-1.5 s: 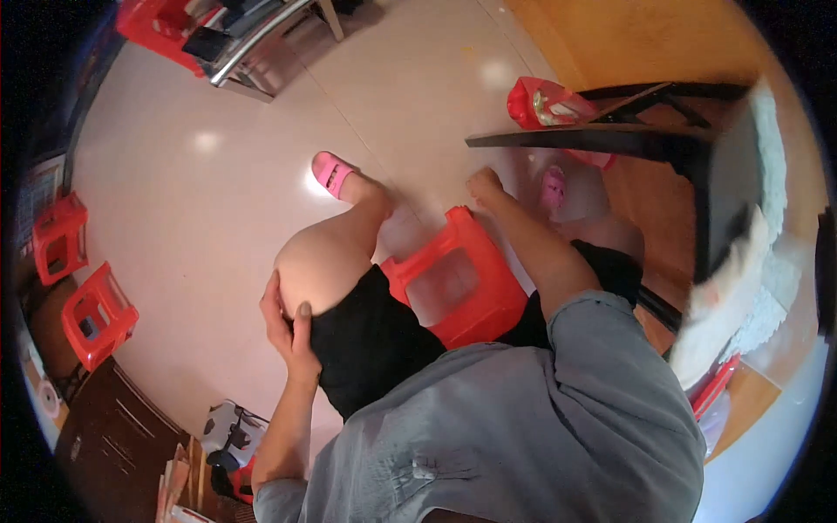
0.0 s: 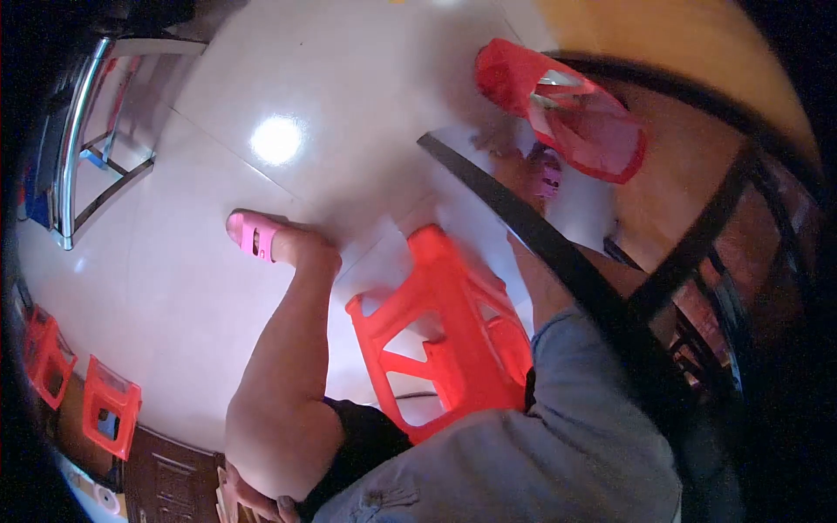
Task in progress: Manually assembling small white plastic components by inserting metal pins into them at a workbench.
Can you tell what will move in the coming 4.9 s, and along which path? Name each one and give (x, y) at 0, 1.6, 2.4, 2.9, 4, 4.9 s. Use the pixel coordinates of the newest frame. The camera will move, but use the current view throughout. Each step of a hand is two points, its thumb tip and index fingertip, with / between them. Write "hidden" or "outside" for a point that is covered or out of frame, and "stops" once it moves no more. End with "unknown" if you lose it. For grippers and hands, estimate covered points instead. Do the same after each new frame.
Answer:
left hand: (260, 489)/(246, 469) (280, 454)/(241, 430) outside (722, 452)/(731, 449) (739, 443)/(739, 445) (750, 465)/(749, 467)
right hand: (491, 155)/(497, 155) (528, 195)/(535, 181) (575, 409)/(580, 396) (589, 505)/(591, 504) (734, 450)/(748, 450) (727, 439)/(741, 435)

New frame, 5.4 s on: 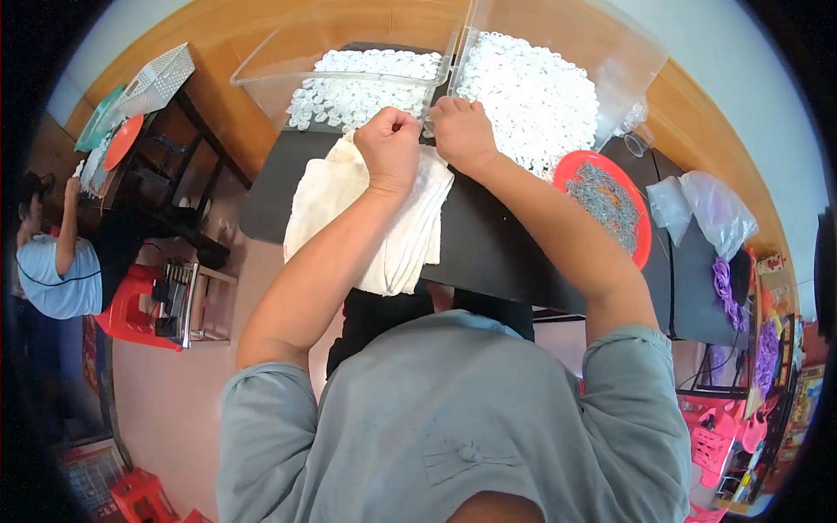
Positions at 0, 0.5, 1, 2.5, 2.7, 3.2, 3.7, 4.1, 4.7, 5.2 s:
left hand: (411, 124)/(414, 127) (436, 144)/(442, 145) (448, 151)/(451, 151) (481, 166)/(485, 158) (484, 170)/(487, 161) (477, 172)/(475, 169) (478, 175)/(476, 166) (476, 175)/(475, 168) (479, 175)/(481, 169) (502, 161)/(501, 159)
right hand: (442, 128)/(439, 121) (536, 163)/(537, 155) (570, 233)/(571, 226) (555, 166)/(555, 161) (554, 167)/(555, 162) (555, 167)/(555, 162) (593, 159)/(593, 154) (614, 234)/(616, 224) (588, 221)/(586, 211) (585, 194)/(583, 188)

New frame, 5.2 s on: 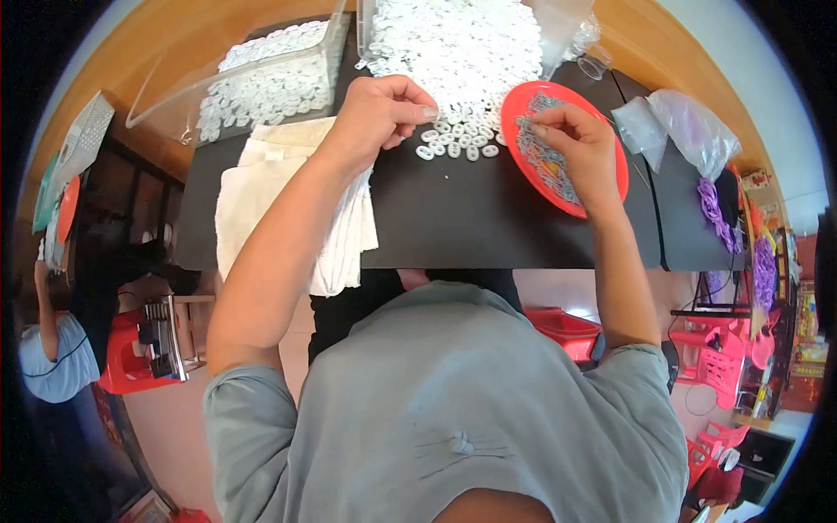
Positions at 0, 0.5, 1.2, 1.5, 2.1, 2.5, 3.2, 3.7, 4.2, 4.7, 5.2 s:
thin metal pin: (528, 123) (438, 94) (439, 104) (442, 100) (443, 107) (444, 105) (441, 107) hidden hidden hidden hidden
left hand: (431, 113)/(430, 111) (423, 96)/(427, 98) (430, 107)/(431, 113) (427, 98)/(428, 106) (434, 106)/(430, 113) (432, 105)/(428, 112) (432, 109)/(427, 117) (425, 102)/(423, 111) (430, 104)/(426, 115) (424, 113)/(415, 120) (418, 101)/(413, 109)
right hand: (539, 130)/(536, 123) (445, 96)/(441, 88) (448, 104)/(441, 100) (452, 101)/(446, 100) (454, 107)/(455, 108) (452, 105)/(456, 106) (448, 108)/(454, 108) (450, 98)/(447, 92) (449, 108)/(447, 102) (441, 118)/(437, 110) (493, 139)/(503, 127)

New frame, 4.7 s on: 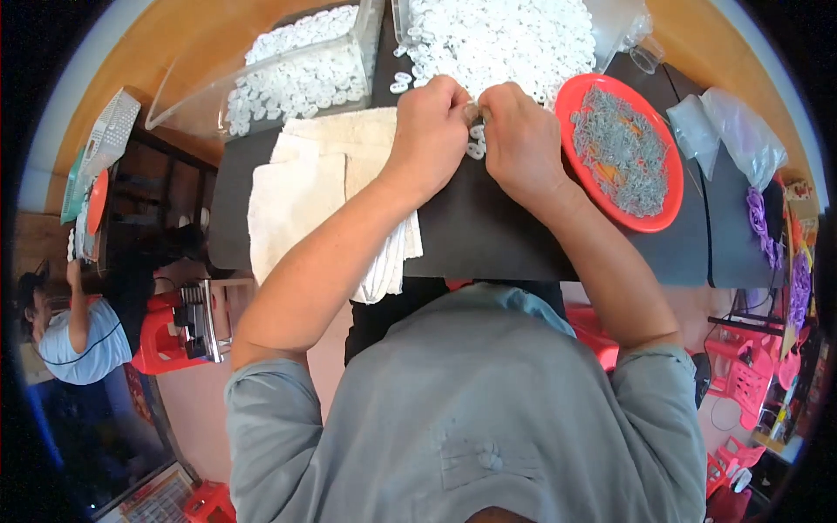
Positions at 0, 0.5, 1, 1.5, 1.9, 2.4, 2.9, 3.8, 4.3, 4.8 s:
small white oval plastic piece: hidden hidden hidden (468, 75) (472, 84) (468, 82) hidden hidden (477, 83) (478, 89)
left hand: (472, 106)/(463, 113) (466, 92)/(460, 101) (453, 74)/(455, 83) (459, 72)/(457, 81) (469, 81)/(463, 90) (468, 79)/(462, 91) (449, 68)/(448, 76) (448, 70)/(446, 77) (470, 80)/(468, 86) (475, 86)/(472, 95)
right hand: (491, 111)/(486, 103) (547, 138)/(559, 125) (501, 140)/(502, 136) (494, 76)/(494, 73) (482, 73)/(487, 78) (475, 76)/(478, 89) (482, 143)/(488, 137) (475, 132)/(480, 125) (505, 76)/(500, 84) (495, 81)/(493, 87)

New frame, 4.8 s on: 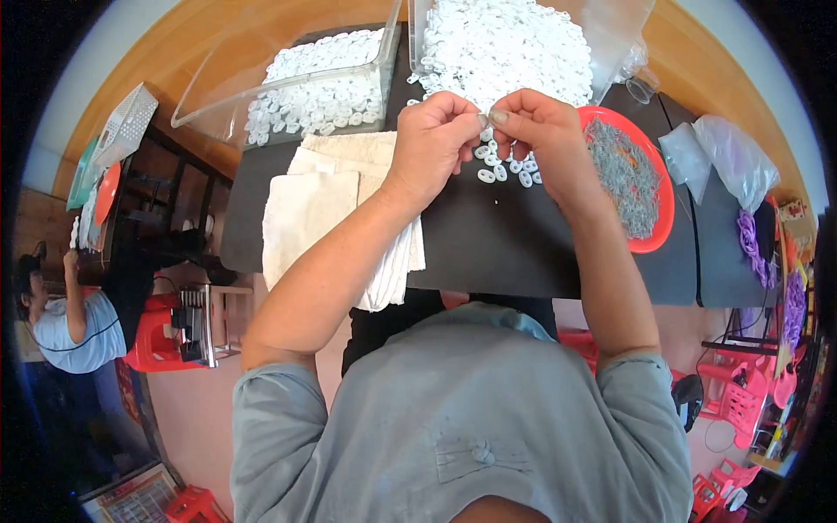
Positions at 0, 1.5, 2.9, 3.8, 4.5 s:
small white oval plastic piece: (483, 120) (484, 139) (484, 117) (483, 120) (494, 117)
left hand: (480, 117)/(477, 125) (506, 158)/(490, 135) (474, 116)/(476, 126) (474, 120)/(471, 132) (497, 129)/(493, 108)
right hand: (498, 113)/(495, 119) (498, 129)/(494, 147) (494, 116)/(489, 120) (495, 113)/(491, 122) (510, 112)/(505, 127)

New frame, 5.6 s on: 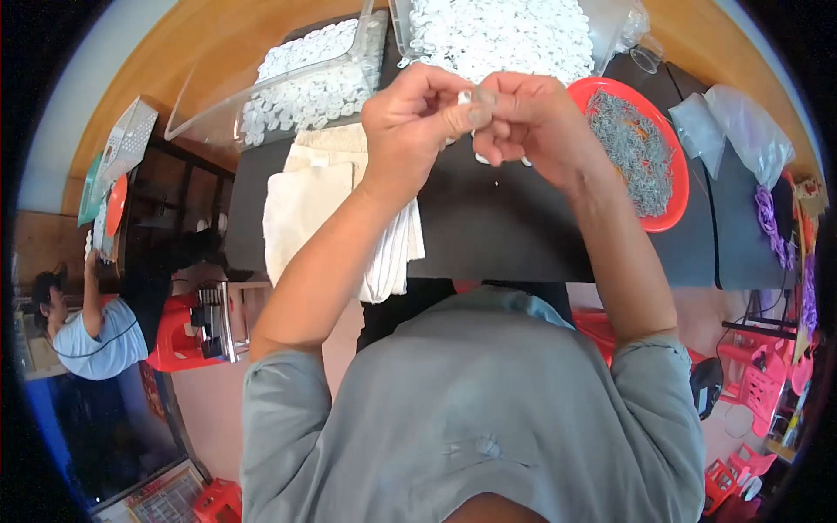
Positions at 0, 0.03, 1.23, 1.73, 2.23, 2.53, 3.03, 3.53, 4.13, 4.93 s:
thin metal pin: hidden hidden hidden hidden hidden (622, 153) (628, 158) (538, 107) (493, 91) (507, 92)
left hand: (483, 113)/(470, 96) (473, 102)/(458, 86) (458, 123)/(462, 115) (471, 125)/(468, 118) (471, 127)/(465, 123) (506, 150)/(505, 140) (562, 174)/(559, 166) (524, 104)/(532, 123) (467, 100)/(468, 111) (469, 133)/(473, 122)
right hand: (480, 90)/(475, 115) (484, 86)/(477, 109) (602, 151)/(601, 138) (610, 148)/(612, 147) (628, 147)/(622, 137) (631, 157)/(623, 132) (632, 161)/(626, 134) (549, 104)/(541, 71) (505, 95)/(499, 90) (514, 100)/(512, 96)

